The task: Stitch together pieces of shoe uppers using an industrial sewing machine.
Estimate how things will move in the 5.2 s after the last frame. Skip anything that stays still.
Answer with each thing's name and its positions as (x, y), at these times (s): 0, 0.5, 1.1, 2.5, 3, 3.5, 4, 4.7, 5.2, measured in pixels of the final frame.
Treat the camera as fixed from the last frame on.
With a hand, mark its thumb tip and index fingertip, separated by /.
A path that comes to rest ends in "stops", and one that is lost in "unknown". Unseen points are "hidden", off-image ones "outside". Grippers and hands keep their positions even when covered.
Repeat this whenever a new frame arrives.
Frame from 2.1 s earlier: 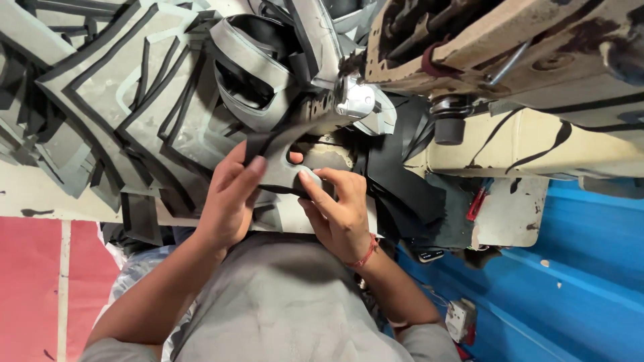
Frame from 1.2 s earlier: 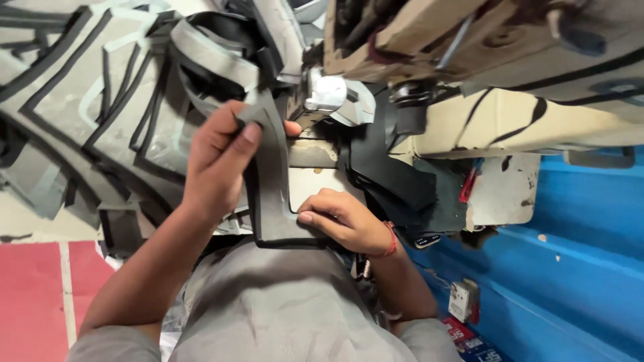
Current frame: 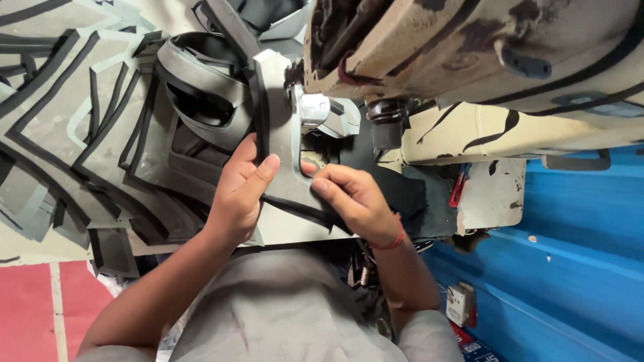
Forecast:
grey L-shaped shoe upper panel: (284, 161) (284, 100) (282, 95) (259, 62) stops
grey L-shaped shoe upper panel: hidden hidden hidden (184, 170) (184, 170) (184, 170) (192, 198) (221, 177) (216, 195)
black lining piece: hidden hidden hidden (357, 169) (354, 174) (294, 297) (281, 293) (239, 219) hidden
left hand: (274, 160)/(287, 137) (273, 112)/(262, 107) (259, 162)/(258, 151) (268, 163)/(268, 159) (279, 208)/(281, 190) (291, 311)/(279, 292) (281, 312)/(259, 295) (212, 185)/(235, 173) (211, 184)/(199, 145)
right hand: (319, 183)/(319, 196) (316, 126)/(317, 134) (300, 136)/(291, 140) (349, 178)/(347, 162) (363, 172)/(366, 167) (176, 213)/(175, 180) (264, 192)/(264, 181) (269, 224)/(260, 201) (257, 214)/(256, 208)

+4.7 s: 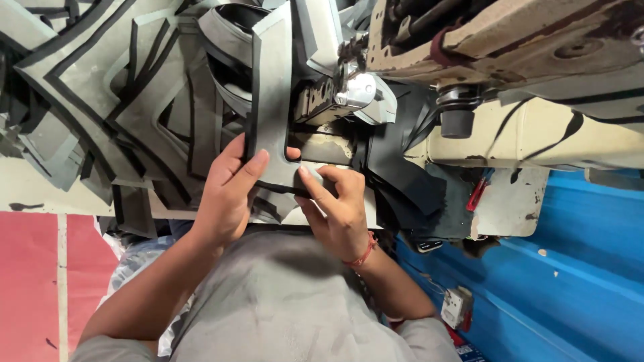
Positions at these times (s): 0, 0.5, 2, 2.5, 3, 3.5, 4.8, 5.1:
grey L-shaped shoe upper panel: (270, 141) (264, 158) (330, 126) (340, 76) (333, 79) (331, 36) (305, 27) (305, 27)
grey L-shaped shoe upper panel: hidden hidden (228, 140) (228, 140) (228, 140) (228, 140) (220, 140) (296, 136)
black lining piece: hidden hidden hidden hidden hidden hidden (317, 269) (267, 172)
left hand: (255, 149)/(278, 140) (259, 146)/(252, 104) (321, 125)/(326, 103) (325, 80)/(314, 72) (300, 128)/(296, 123) (311, 71)/(318, 66) (305, 298)/(294, 276) (259, 152)/(274, 147)
right hand: (301, 198)/(301, 172) (293, 186)/(291, 180) (357, 161)/(353, 171) (361, 108)/(358, 120) (344, 114)/(335, 117) (345, 116)/(332, 122) (259, 191)/(250, 169) (317, 195)/(306, 176)

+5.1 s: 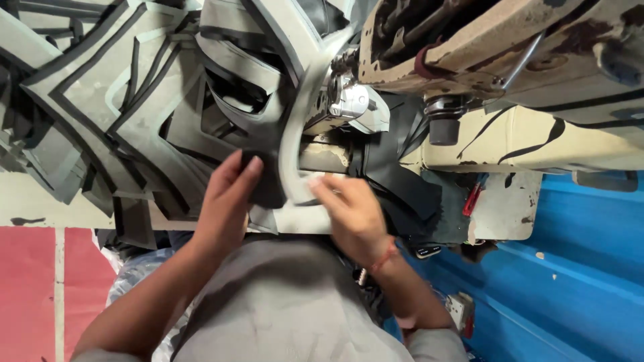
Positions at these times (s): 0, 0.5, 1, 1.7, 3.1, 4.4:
grey L-shaped shoe upper panel: (293, 146) (268, 149) (265, 169) (313, 181) (336, 80) (331, 25)
black lining piece: (265, 181) (273, 199) (262, 139) hidden hidden hidden
left hand: (257, 162)/(272, 156) (243, 157)/(272, 153) (261, 166)/(239, 116) (327, 120)/(323, 95) (317, 92)/(307, 79) (307, 37)/(307, 32)
right hand: (315, 203)/(304, 184) (296, 207)/(299, 184) (294, 187)/(292, 180) (318, 217)/(315, 225) (350, 119)/(346, 131) (390, 160)/(398, 151)

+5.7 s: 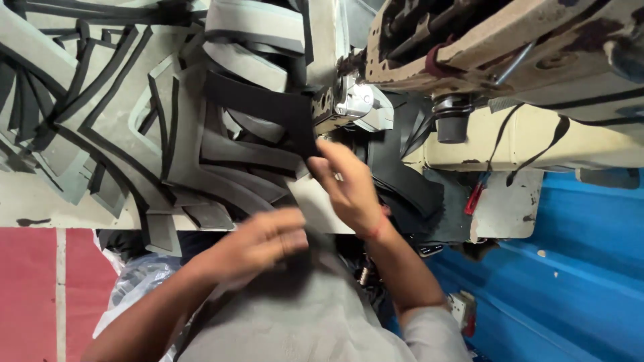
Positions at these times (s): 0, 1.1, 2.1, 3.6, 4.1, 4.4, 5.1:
grey L-shaped shoe upper panel: (282, 111) (347, 154) (258, 184) (331, 139) (336, 94) (330, 97) (326, 39)
black lining piece: (297, 259) (255, 169) (269, 234) (343, 191) hidden hidden hidden
left hand: (304, 242)/(292, 244) (238, 159)/(257, 152) (256, 155)/(258, 128) (317, 155)/(320, 125) (321, 98)/(309, 92) (298, 151)/(292, 144) (308, 64)/(309, 61)
right hand: (317, 163)/(317, 144) (357, 198)/(352, 187) (292, 211)/(290, 208) (359, 164)/(355, 171) (351, 126)/(346, 131) (342, 127)/(332, 132) (304, 203)/(295, 196)

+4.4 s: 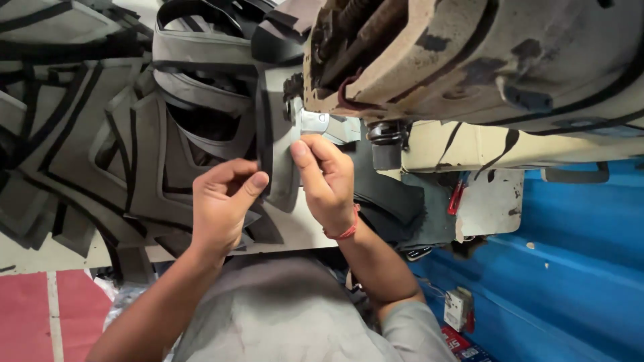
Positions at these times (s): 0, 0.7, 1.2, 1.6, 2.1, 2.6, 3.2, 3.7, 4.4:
grey L-shaped shoe upper panel: (282, 121) (270, 68) (268, 59) (258, 84) stops
grey L-shaped shoe upper panel: (179, 176) (179, 176) (179, 176) (179, 176) (179, 176) (179, 176) (239, 191) (221, 192) (246, 221)
black lining piece: hidden hidden (353, 170) (353, 170) (349, 178) (282, 273) (246, 242) (246, 237) hidden
left hand: (262, 175)/(256, 167) (256, 90)/(257, 86) (250, 100)/(250, 90) (278, 236)/(282, 220) (285, 249)/(292, 234) (290, 294)/(296, 275) (227, 220)/(247, 211) (219, 207)/(240, 193) (220, 154)/(234, 149)
right hand: (299, 148)/(291, 153) (273, 227)/(260, 222) (355, 180)/(356, 168) (364, 180)/(365, 177) (355, 186)/(361, 182) (237, 206)/(250, 198) (308, 203)/(290, 197) (287, 223)/(268, 214) (282, 242)/(283, 247)

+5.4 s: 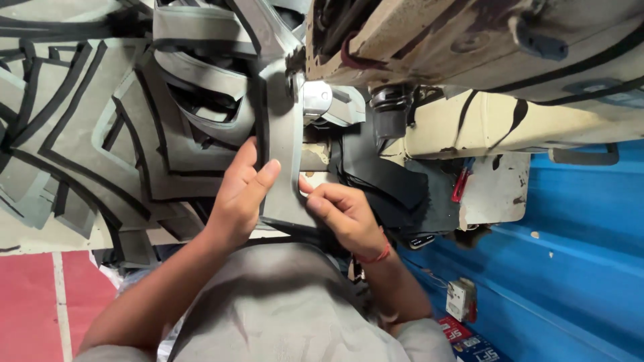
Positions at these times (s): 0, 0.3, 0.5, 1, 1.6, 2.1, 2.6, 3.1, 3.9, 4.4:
grey L-shaped shoe upper panel: (283, 166) (287, 153) (286, 127) (282, 101) (275, 72) (273, 32) (278, 53) stops
grey L-shaped shoe upper panel: (181, 156) (181, 156) (181, 156) (181, 156) (181, 156) (181, 156) (181, 156) (181, 156) (235, 165) (236, 161)
black lining piece: hidden hidden hidden hidden hidden (358, 154) (270, 199) (287, 294) (251, 209) hidden
left hand: (276, 165)/(286, 137) (278, 165)/(279, 138) (283, 156)/(275, 136) (268, 120)/(257, 121) (252, 94)/(263, 90) (252, 41)/(255, 35) (280, 211)/(286, 203) (282, 309)/(267, 291) (212, 164)/(241, 158) (225, 179)/(230, 151)
right hand: (311, 201)/(312, 213) (324, 171)/(323, 180) (325, 145)/(326, 152) (297, 129)/(288, 128) (295, 124)/(298, 144) (356, 166)/(363, 157) (285, 190)/(284, 177) (240, 222)/(215, 197) (282, 217)/(272, 190) (261, 206)/(254, 171)

